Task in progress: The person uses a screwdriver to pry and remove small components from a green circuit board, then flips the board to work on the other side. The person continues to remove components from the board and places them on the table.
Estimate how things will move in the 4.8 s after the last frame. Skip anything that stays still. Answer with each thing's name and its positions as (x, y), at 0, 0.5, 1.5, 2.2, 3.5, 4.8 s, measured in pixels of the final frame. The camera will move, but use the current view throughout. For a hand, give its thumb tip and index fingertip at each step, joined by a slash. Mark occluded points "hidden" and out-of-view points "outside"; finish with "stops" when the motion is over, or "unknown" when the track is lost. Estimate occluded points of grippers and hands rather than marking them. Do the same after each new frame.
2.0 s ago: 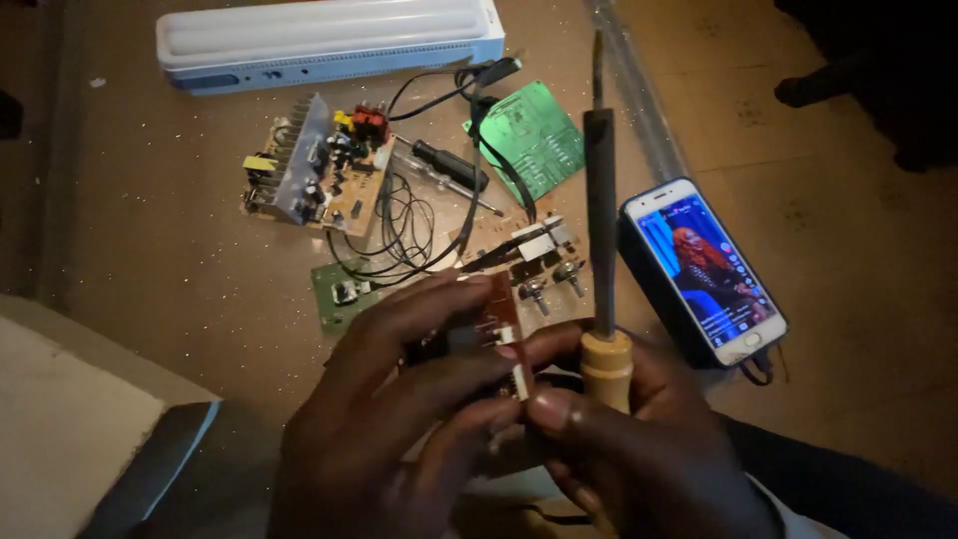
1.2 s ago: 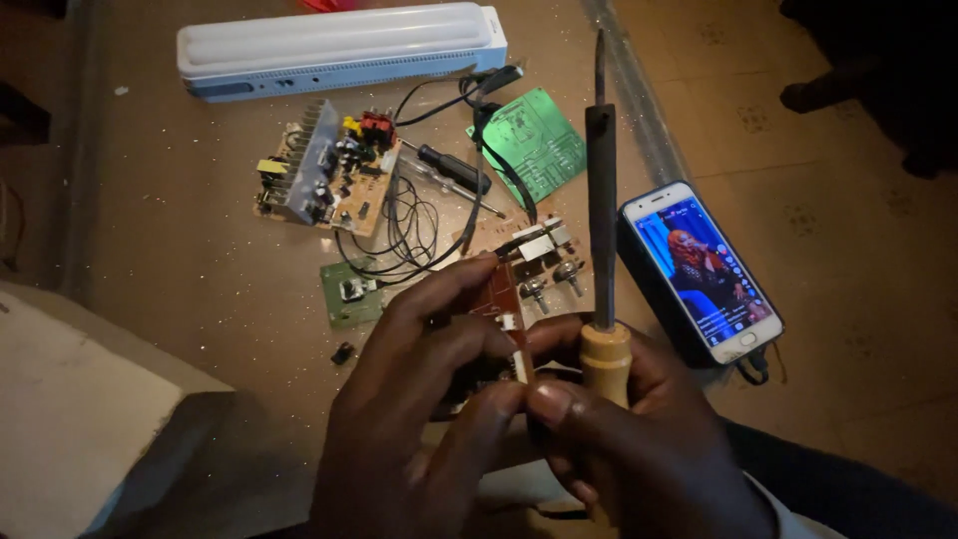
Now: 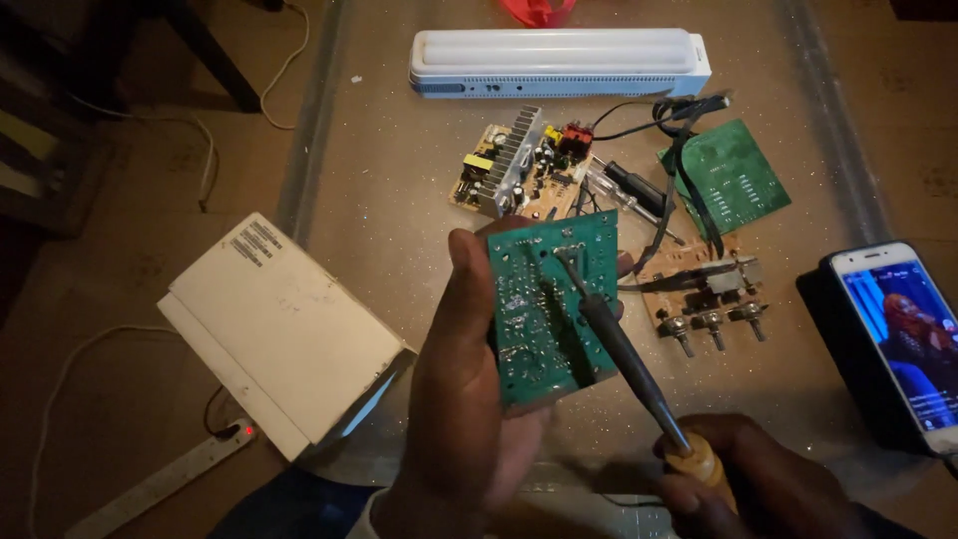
green circuit board with white connectors: (554, 308) (577, 312) (576, 324) (522, 365) (536, 332) (508, 334)
soldering iron with wooden handle: (644, 386) (645, 393) (672, 409) (665, 382) (661, 388) (669, 379)
left hand: (458, 241)/(542, 222) (483, 252)/(566, 235) (549, 284)/(577, 252) (557, 277)/(560, 253) (514, 255)/(561, 256) (522, 261)/(558, 256)
right hand: (673, 483)/(663, 456) (671, 481)/(663, 486) (693, 474)/(695, 495) (685, 451)/(718, 427) (704, 479)/(709, 463) (801, 441)/(821, 450)

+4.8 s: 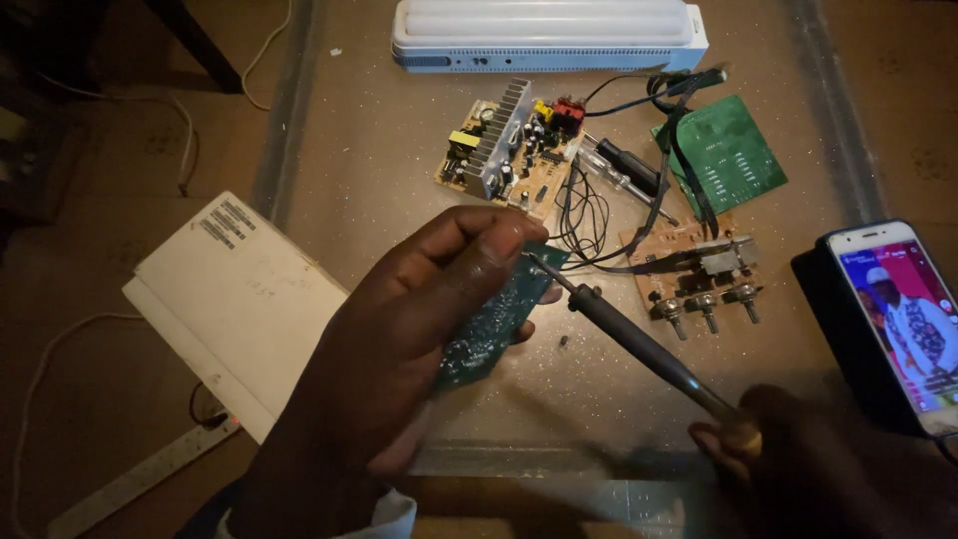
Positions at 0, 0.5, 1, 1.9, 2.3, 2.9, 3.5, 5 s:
green circuit board with white connectors: (494, 319) (507, 316) (551, 286) (575, 286) (582, 289) (590, 292) (592, 300) (578, 307)
soldering iron with wooden handle: (662, 364) (644, 387) (645, 409) (637, 387) (635, 387) (649, 390) (661, 385) (650, 400)
left hand: (508, 241)/(547, 237) (513, 247)/(547, 230) (516, 256)/(557, 212) (504, 229)/(555, 212) (509, 233)/(561, 214) (509, 229)/(567, 213) (512, 220)/(577, 212) (523, 262)/(567, 228)
right hand: (793, 425)/(813, 433) (682, 476)/(688, 469) (698, 515)/(690, 527) (671, 480)/(665, 507) (678, 477)/(656, 496) (684, 488)/(659, 497) (682, 460)/(672, 474) (684, 465)/(677, 501)

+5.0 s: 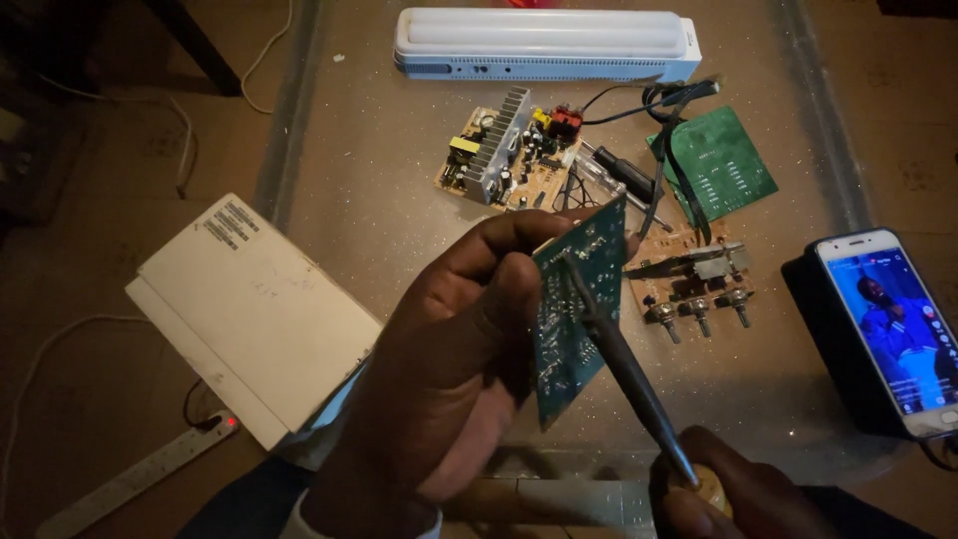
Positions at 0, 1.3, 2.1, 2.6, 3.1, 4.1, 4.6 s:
green circuit board with white connectors: (578, 310) (507, 329) (562, 343) (555, 339) (573, 332) (566, 330) (548, 334)
soldering iron with wooden handle: (645, 404) (586, 413) (583, 422) (591, 409) (590, 411) (601, 416) (606, 411)
left hand: (526, 266)/(567, 234) (474, 352)/(486, 246) (506, 314)/(528, 265) (509, 290)/(534, 262) (481, 266)/(541, 245) (510, 283)/(550, 260) (482, 261)/(558, 256)
right hand: (679, 468)/(672, 504) (657, 516)/(637, 509) (632, 509)/(626, 520) (630, 506)/(609, 488) (641, 503)/(626, 518) (632, 497)/(634, 512) (633, 496)/(634, 501)

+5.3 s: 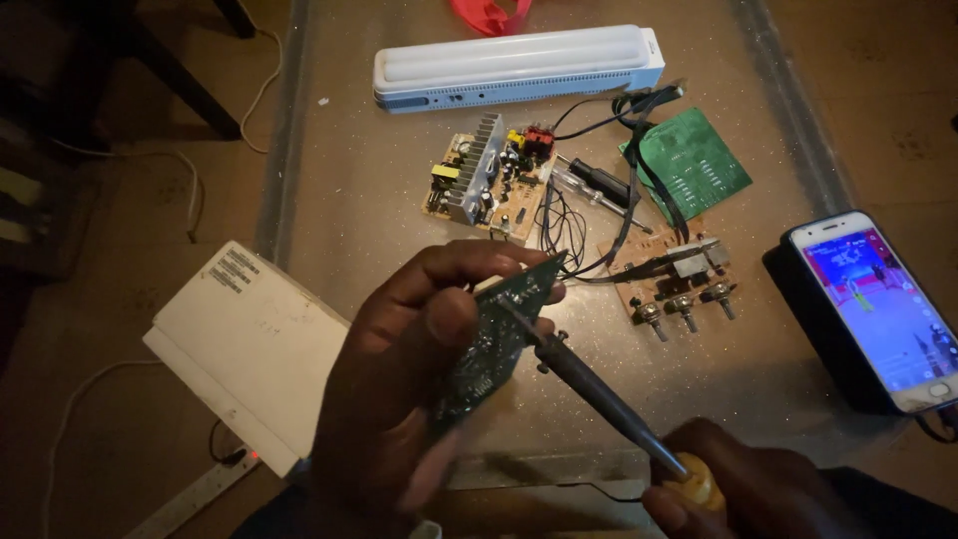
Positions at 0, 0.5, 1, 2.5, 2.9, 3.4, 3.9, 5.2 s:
green circuit board with white connectors: (494, 341) (475, 317) (462, 345) (502, 339) (492, 346) (507, 334) (522, 316) (517, 324)
soldering iron with wooden handle: (614, 410) (595, 412) (586, 427) (631, 371) (626, 373) (608, 398) (603, 409) (634, 349)
left hand: (458, 305)/(512, 270) (459, 340)/(479, 298) (450, 346)/(471, 306) (482, 285)/(516, 255) (488, 285)/(510, 267) (487, 295)/(510, 258) (488, 302)/(501, 253) (475, 275)/(512, 249)
right hand: (648, 490)/(657, 488) (652, 481)/(680, 475) (642, 508)/(642, 510) (653, 436)/(666, 447) (658, 448)/(669, 422) (641, 486)/(654, 504) (637, 499)/(633, 503) (660, 439)/(668, 448)

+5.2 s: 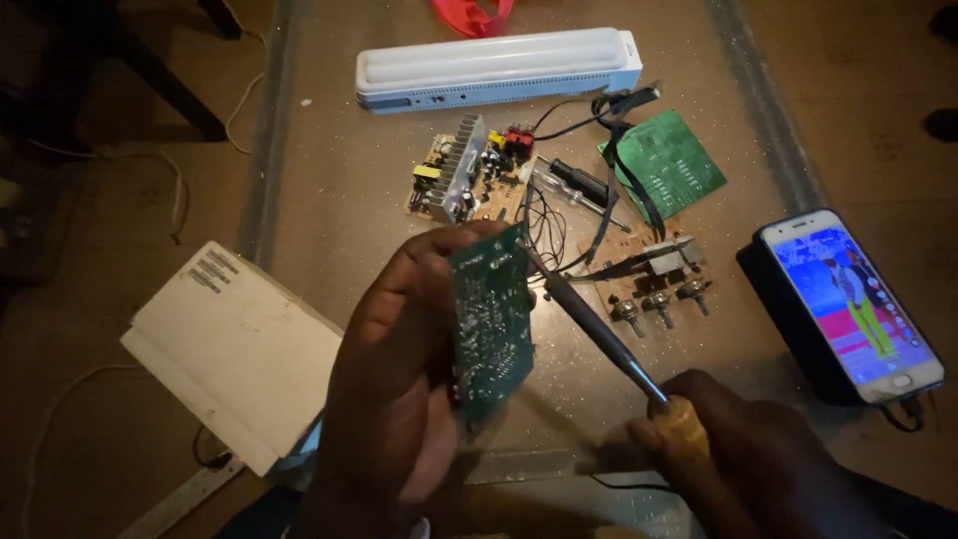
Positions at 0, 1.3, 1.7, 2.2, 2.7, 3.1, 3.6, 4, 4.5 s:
green circuit board with white connectors: (491, 322) (492, 331) (463, 321) (496, 330) (465, 309) (462, 300) (485, 331) (511, 321) (514, 321)
soldering iron with wooden handle: (614, 347) (609, 372) (606, 383) (593, 405) (605, 378) (604, 377) (585, 392) (582, 406) (590, 408)
left hand: (447, 273)/(487, 248) (464, 279)/(492, 245) (488, 312)/(480, 268) (453, 310)/(486, 265) (494, 314)/(478, 265) (493, 313)/(471, 269) (476, 299)/(474, 257) (440, 297)/(486, 260) (440, 291)/(485, 259)
right hand: (639, 435)/(647, 443) (634, 452)/(654, 431) (646, 452)/(660, 464) (620, 491)/(639, 498) (635, 454)/(653, 446) (642, 459)/(660, 429) (610, 474)/(627, 469) (603, 502)/(626, 503) (602, 501)/(622, 509)

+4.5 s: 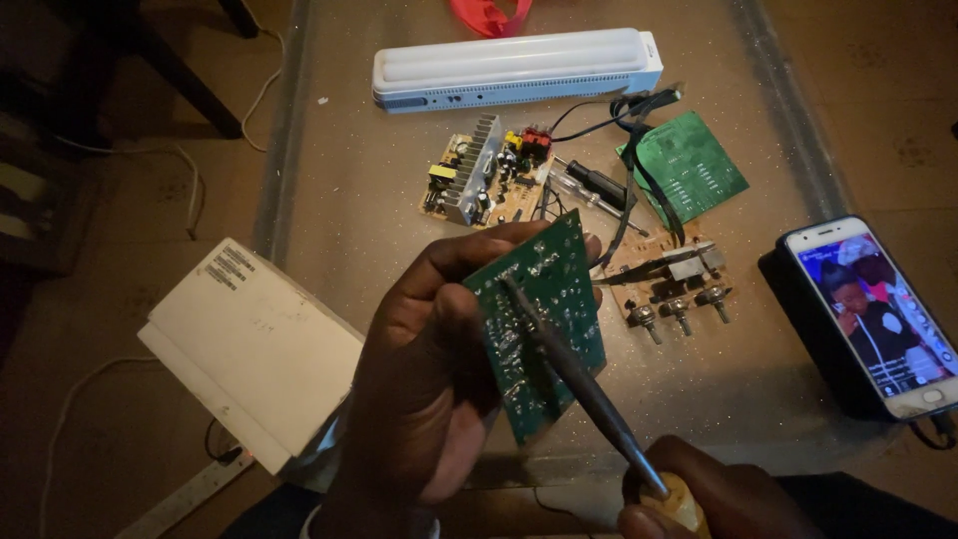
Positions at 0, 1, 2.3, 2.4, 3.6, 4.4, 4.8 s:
green circuit board with white connectors: (536, 323) (526, 345) (534, 319) (538, 324) (523, 331) (530, 331) (522, 329)
soldering iron with wooden handle: (603, 412) (589, 403) (564, 393) (572, 397) (597, 385) (598, 386) (596, 406)
left hand: (463, 291)/(506, 259) (478, 315)/(505, 271) (489, 285)/(504, 250) (493, 283)/(520, 248) (436, 257)/(534, 241) (457, 276)/(531, 251) (475, 305)/(507, 256)
right hand: (615, 507)/(635, 516) (602, 488)/(610, 487) (584, 475)/(605, 493) (590, 477)/(600, 485) (622, 467)/(635, 479) (627, 472)/(638, 484) (619, 488)/(640, 499)

